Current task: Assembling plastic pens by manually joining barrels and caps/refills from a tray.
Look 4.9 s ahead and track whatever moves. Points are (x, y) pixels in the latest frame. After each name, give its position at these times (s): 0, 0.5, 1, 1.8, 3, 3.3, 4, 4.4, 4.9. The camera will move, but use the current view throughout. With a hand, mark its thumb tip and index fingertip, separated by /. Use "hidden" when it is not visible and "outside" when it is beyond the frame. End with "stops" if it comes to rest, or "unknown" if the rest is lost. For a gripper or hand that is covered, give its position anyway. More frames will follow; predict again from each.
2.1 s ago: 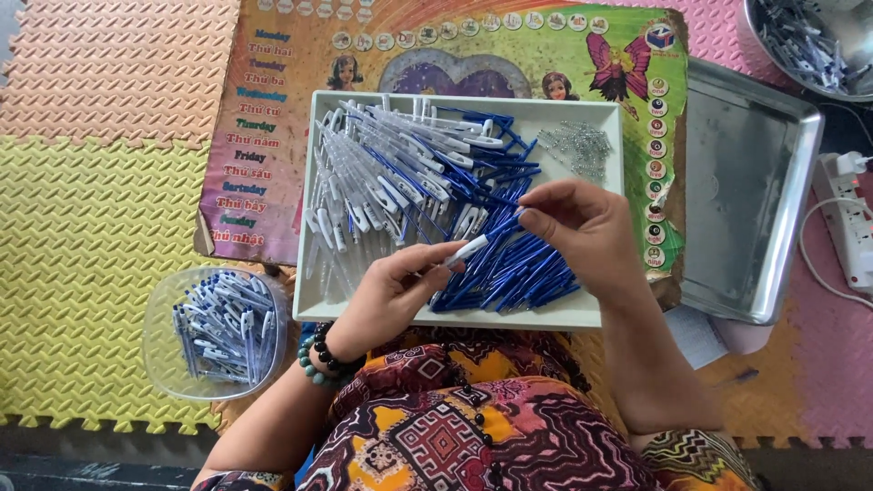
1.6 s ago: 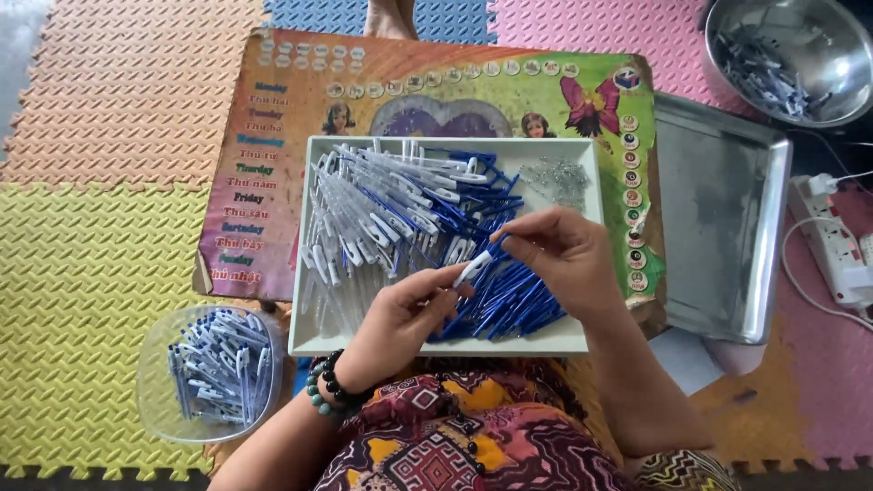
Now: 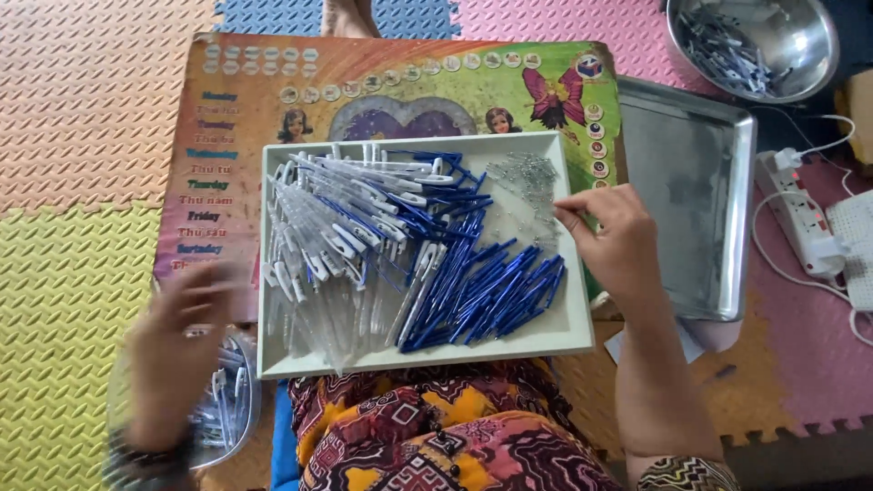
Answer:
clear pen barrel with white clip: hidden hidden hidden hidden (284, 235) (280, 234) (237, 237) (437, 303) (432, 301)
left hand: (236, 305)/(228, 268) (215, 391)/(200, 368) (292, 253)/(315, 241) (341, 248)/(361, 239) (258, 242)/(247, 225) (252, 240)/(240, 224) (215, 239)/(205, 220) (439, 312)/(456, 279) (425, 308)/(444, 280)
right hand: (553, 215)/(557, 205) (510, 224)/(519, 219) (565, 184)/(560, 174) (560, 201)/(562, 191) (546, 207)/(544, 199) (548, 205)/(545, 198) (558, 206)/(557, 196) (494, 249)/(497, 240) (453, 283)/(458, 273)

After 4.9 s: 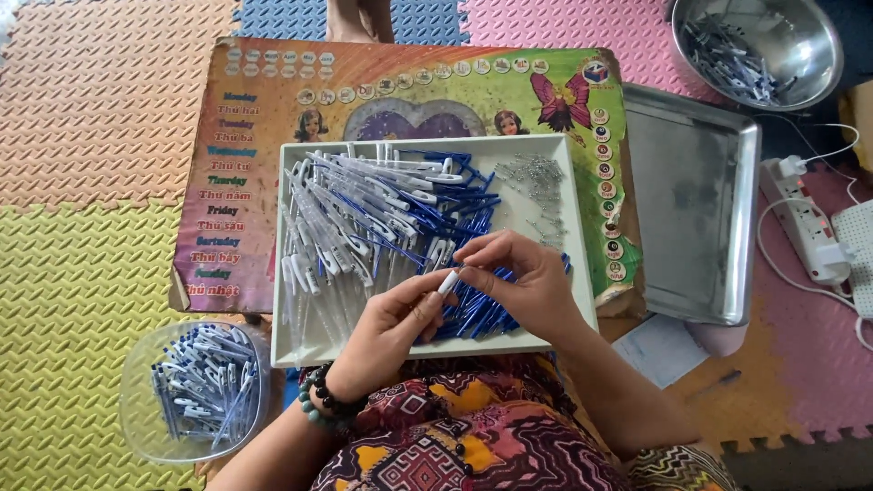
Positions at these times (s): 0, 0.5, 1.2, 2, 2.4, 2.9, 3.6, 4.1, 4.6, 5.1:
clear pen barrel with white clip: (439, 292) (404, 308) (405, 292) (418, 309) (428, 312) (425, 303) (433, 290) (440, 290) stops
thin blue ink refill: hidden hidden (471, 195) (487, 234) (458, 248) hidden hidden hidden hidden hidden
left hand: (432, 298)/(451, 271) (408, 290)/(420, 251) (401, 268)/(412, 235) (425, 287)/(439, 254) (440, 293)/(455, 257) (420, 282)/(428, 239) (426, 291)/(441, 265) (434, 291)/(454, 271) (430, 289)/(451, 270) (433, 291)/(458, 277)
right hand: (459, 274)/(465, 264) (457, 231)/(455, 222) (484, 197)/(477, 193) (533, 204)/(525, 203) (479, 226)/(467, 229) (490, 251)/(493, 242) (480, 246)/(465, 244) (468, 244)/(471, 217) (460, 257)/(458, 250) (466, 264)/(461, 259)

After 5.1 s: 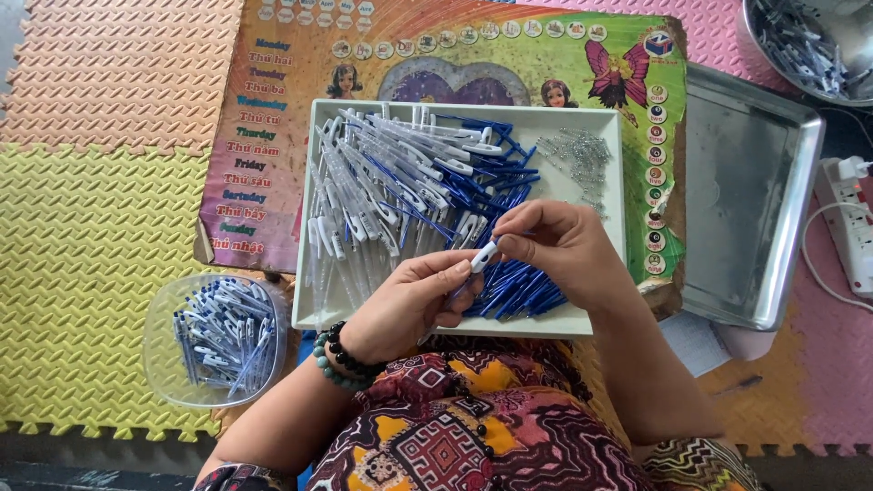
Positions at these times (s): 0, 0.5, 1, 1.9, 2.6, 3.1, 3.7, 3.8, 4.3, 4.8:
clear pen barrel with white clip: (471, 271) (352, 261) (421, 249) (237, 323) hidden hidden hidden hidden hidden hidden
left hand: (465, 266)/(490, 254) (340, 242)/(362, 230) (406, 223)/(424, 204) (247, 315)/(232, 300) (220, 225)/(228, 209) (326, 257)/(356, 250) (351, 267)/(355, 261) (352, 270)/(352, 263) (361, 260)/(359, 252) (366, 268)/(370, 262)
right hand: (502, 241)/(497, 235) (637, 149)/(644, 123) (562, 208)/(564, 196) (588, 191)/(588, 180) (586, 195)/(585, 186) (584, 189)/(586, 186) (581, 195)/(581, 186) (581, 194)/(579, 186) (587, 184)/(585, 173) (581, 191)/(580, 181)

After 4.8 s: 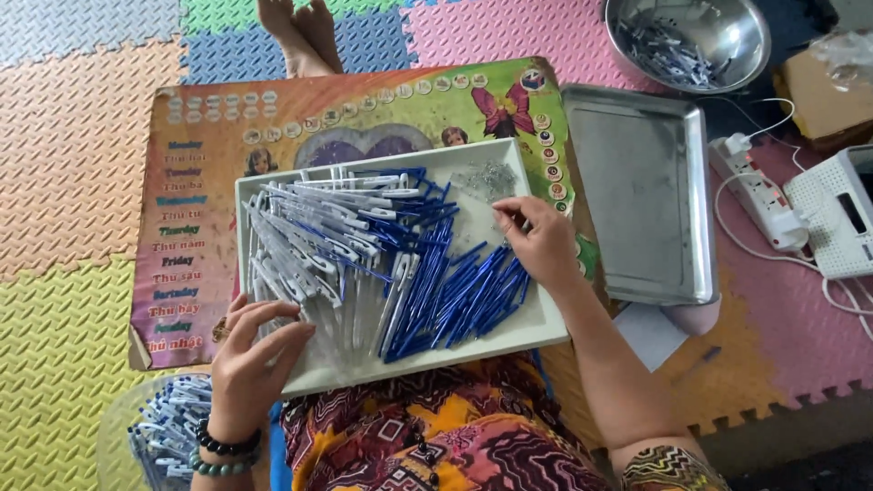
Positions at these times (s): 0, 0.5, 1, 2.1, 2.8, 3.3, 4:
clear pen barrel with white clip: (321, 344) (317, 342) (366, 328) (399, 335) (356, 348) (364, 339) (359, 336)
left hand: (307, 335)/(309, 328) (291, 339)/(292, 338) (373, 336)/(376, 300) (387, 326)/(412, 312) (359, 319)/(373, 287) (358, 318)/(369, 281) (350, 316)/(366, 290)
right hand: (497, 217)/(494, 209) (497, 217)/(494, 207) (496, 226)/(491, 215) (413, 314)/(416, 306) (484, 246)/(477, 239) (476, 247)/(474, 237) (454, 214)/(454, 205)

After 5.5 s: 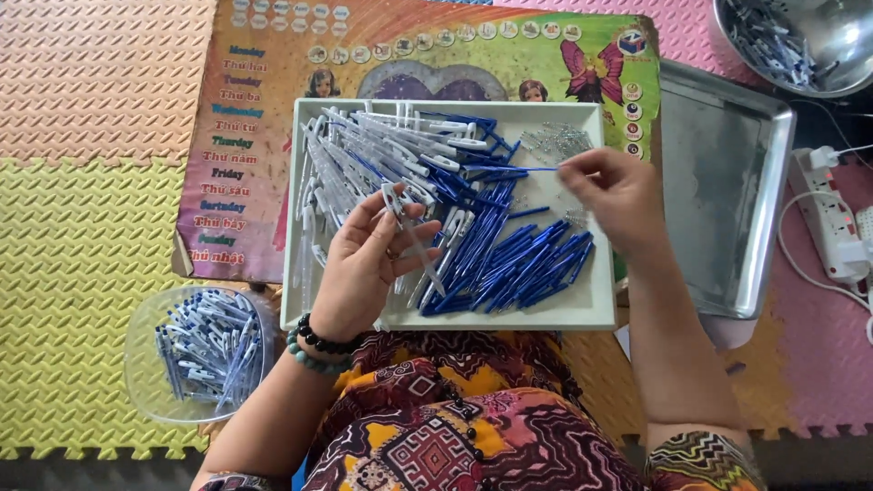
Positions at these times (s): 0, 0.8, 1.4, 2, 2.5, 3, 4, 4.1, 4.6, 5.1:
clear pen barrel with white clip: (413, 239) (454, 282) (437, 303) (442, 296) (446, 293) (450, 269) (452, 269) (453, 264) (459, 262) (466, 258)
thin blue ink refill: (525, 169) (506, 240) hidden hidden hidden hidden hidden hidden hidden hidden
blue pen plunger: (528, 211) (528, 212) (528, 213) (507, 220) (488, 234) (482, 235) (479, 245) (479, 241) (486, 234) (500, 219)
left hand: (389, 217)/(400, 188) (452, 282)/(472, 255) (438, 274)/(451, 235) (445, 280)/(461, 245) (448, 284)/(466, 256) (442, 268)/(462, 246) (447, 261)/(469, 253) (448, 261)/(470, 254) (452, 254)/(477, 247) (455, 280)/(477, 260)
right hand: (555, 175)/(560, 169) (532, 220)/(544, 203) (535, 211)/(537, 205) (511, 218)/(516, 199) (500, 224)/(507, 211) (493, 218)/(498, 216) (481, 238)/(482, 236) (482, 237)/(484, 237) (492, 226)/(487, 230) (506, 208)/(498, 215)

